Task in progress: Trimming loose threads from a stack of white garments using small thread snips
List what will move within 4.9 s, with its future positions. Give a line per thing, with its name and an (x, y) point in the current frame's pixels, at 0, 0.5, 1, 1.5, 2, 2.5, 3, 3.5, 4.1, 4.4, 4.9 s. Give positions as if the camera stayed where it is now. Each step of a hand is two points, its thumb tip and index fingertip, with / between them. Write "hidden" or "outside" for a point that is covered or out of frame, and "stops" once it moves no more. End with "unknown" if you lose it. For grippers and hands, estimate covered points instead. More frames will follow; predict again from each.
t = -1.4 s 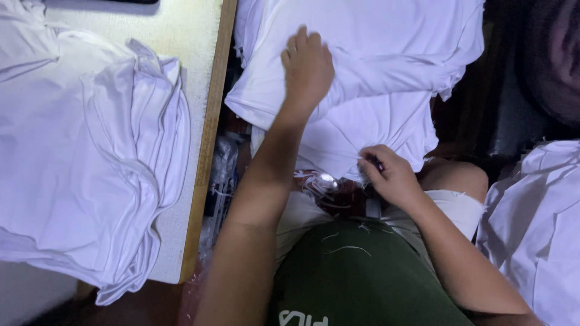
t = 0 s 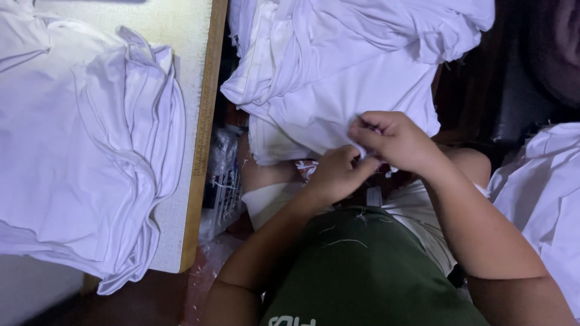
small black and pink thread snips: (370, 128) (393, 165) (402, 167) (400, 144) (383, 148) (388, 167) (392, 163) (389, 161) (386, 159) (380, 158) (395, 152)
white garment: (358, 98) (370, 103) (369, 103) (359, 96) stops
left hand: (379, 160)/(363, 171) (370, 145)/(366, 160) (363, 152)/(359, 171) (356, 138)/(357, 154) (356, 140)/(357, 159) (354, 140)/(357, 157) (357, 147)/(363, 162) (347, 142)/(352, 151) (353, 146)/(360, 150) (356, 153)/(363, 159) (353, 144)/(359, 150)
right hand: (353, 137)/(351, 142) (374, 165)/(379, 151) (382, 166)/(387, 153) (399, 147)/(393, 134) (377, 156)/(377, 140) (382, 170)/(386, 163) (377, 162)/(371, 164) (383, 169)/(389, 146) (380, 167)/(388, 147) (378, 165)/(380, 150) (390, 158)/(396, 134)

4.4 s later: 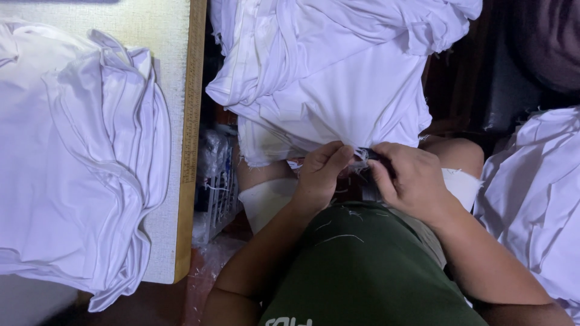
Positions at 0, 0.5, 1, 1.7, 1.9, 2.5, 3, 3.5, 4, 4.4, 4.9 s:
small black and pink thread snips: (373, 157) (389, 150) (384, 153) (389, 168) (385, 153) (386, 136) (392, 135) (376, 167) (396, 128) (397, 133) (361, 149)
white garment: (350, 95) (349, 93) (349, 94) (350, 94) (349, 94) (349, 92) (351, 92) (352, 93) (349, 93) (349, 91) (334, 41)
left hand: (349, 152)/(356, 157) (345, 143)/(352, 149) (345, 140)/(348, 148) (351, 146)/(352, 157) (358, 156)/(356, 140) (360, 157)/(357, 141) (357, 143)/(363, 148) (357, 152)/(362, 146) (354, 159)/(355, 159) (372, 161)/(364, 143) outside/(247, 15)
right hand: (372, 163)/(373, 148) (384, 156)/(388, 131) (375, 162)/(384, 139) (376, 176)/(378, 151) (370, 152)/(372, 142) (373, 140)/(368, 144) (381, 135)/(377, 140) (374, 157)/(371, 167) (375, 131)/(377, 137) (376, 137)/(378, 140) (351, 159)/(358, 137)

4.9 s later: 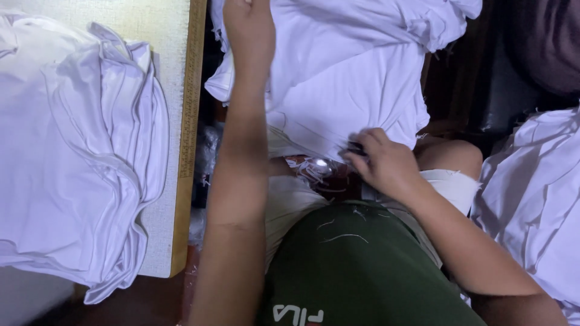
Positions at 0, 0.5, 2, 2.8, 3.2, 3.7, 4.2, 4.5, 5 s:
small black and pink thread snips: (356, 148) (367, 119) (383, 138) (367, 145) (370, 150) (361, 151) (369, 124) (331, 86) (368, 116)
white garment: (331, 41) (350, 17) stops
white garment: (358, 101) (347, 91) (345, 90) (336, 89) (337, 89) (341, 91) (341, 82) (335, 66) (334, 67)
left hand: outside/(244, 13) (364, 154)/(356, 149) (327, 126)/(327, 140) (322, 123)/(326, 138) (323, 124)/(324, 139) (327, 131)/(331, 143) (338, 121)/(337, 136) (340, 119)/(335, 132) (322, 99)/(326, 108)
right hand: (346, 158)/(354, 136) (355, 130)/(355, 133) (386, 137)/(374, 136) (352, 144)/(352, 140) (366, 158)/(373, 135) (358, 158)/(361, 143) (350, 123)/(351, 120) (320, 96)/(323, 95) (353, 118)/(352, 110)

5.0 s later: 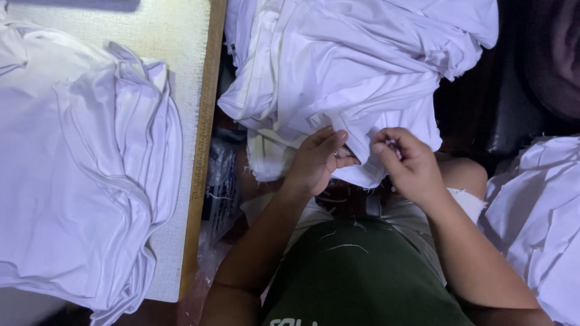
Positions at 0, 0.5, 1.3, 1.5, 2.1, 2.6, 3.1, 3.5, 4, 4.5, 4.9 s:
small black and pink thread snips: (391, 147) (386, 167) (381, 163) (381, 161) (383, 164) (387, 165) (384, 164) (385, 164) (387, 164) (393, 163) (387, 162)
left hand: (347, 129)/(349, 138) (352, 141)/(353, 152) (358, 151)/(360, 158) (360, 149)/(359, 158) (359, 151)/(360, 162) (359, 152)/(360, 162) (357, 152)/(358, 163) (358, 154)/(362, 165) (358, 156)/(362, 167) (363, 156)/(370, 166) (367, 161)/(375, 162)
right hand: (376, 148)/(375, 140) (371, 165)/(369, 158) (376, 173)/(386, 157) (376, 170)/(385, 154) (378, 172)/(389, 159) (380, 169)/(388, 162) (378, 170)/(388, 161) (377, 170)/(387, 161) (378, 170)/(388, 160) (383, 165)/(389, 161) (379, 165)/(389, 158)

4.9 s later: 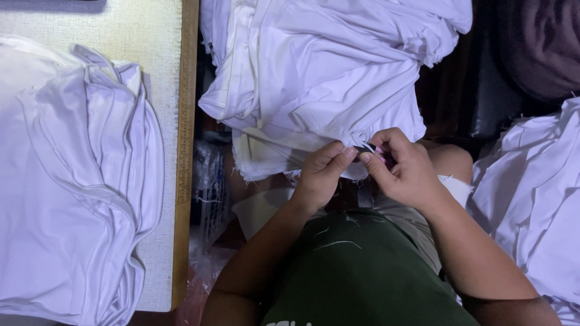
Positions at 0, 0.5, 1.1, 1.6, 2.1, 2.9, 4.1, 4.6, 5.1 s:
small black and pink thread snips: (372, 151) (380, 149) (375, 151) (380, 152) (380, 149) (384, 201) (384, 157) (373, 163) (386, 158)
left hand: (353, 151)/(360, 152) (345, 140)/(353, 156) (350, 144)/(358, 158) (350, 147)/(358, 159) (350, 151)/(357, 161) (343, 129)/(339, 154) (346, 140)/(345, 157) (348, 146)/(341, 165) (360, 155)/(356, 157)
right hand: (365, 155)/(374, 147) (372, 150)/(378, 150) (369, 154)/(375, 145) (373, 157)/(379, 148) (374, 150)/(379, 151) (371, 209)/(370, 207) (375, 166)/(380, 142) (375, 173)/(374, 158) (372, 160)/(375, 149)

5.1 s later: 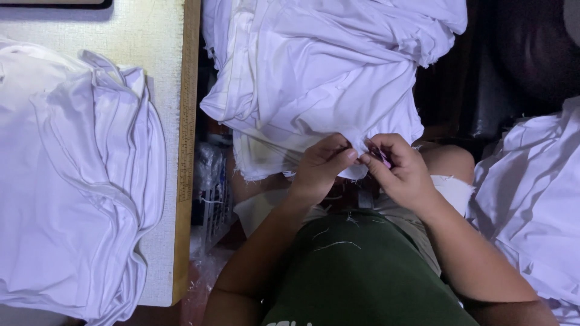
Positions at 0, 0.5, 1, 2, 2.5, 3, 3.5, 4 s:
small black and pink thread snips: (379, 154) (385, 135) (386, 137) (392, 167) (384, 165) (414, 131) (421, 131) (398, 149)
left hand: (354, 152)/(350, 154) (358, 150)/(366, 132) (365, 156)/(362, 140) (353, 147)/(359, 146) (358, 154)/(364, 148) (362, 195)/(334, 209) (353, 151)/(354, 157) (352, 152)/(358, 147)
right hand: (366, 156)/(369, 146) (375, 136)/(375, 151) (374, 140)/(375, 149) (393, 147)/(378, 169) (382, 159)/(377, 184) (395, 134)/(394, 138) (400, 133)/(395, 131) (378, 156)/(377, 151)

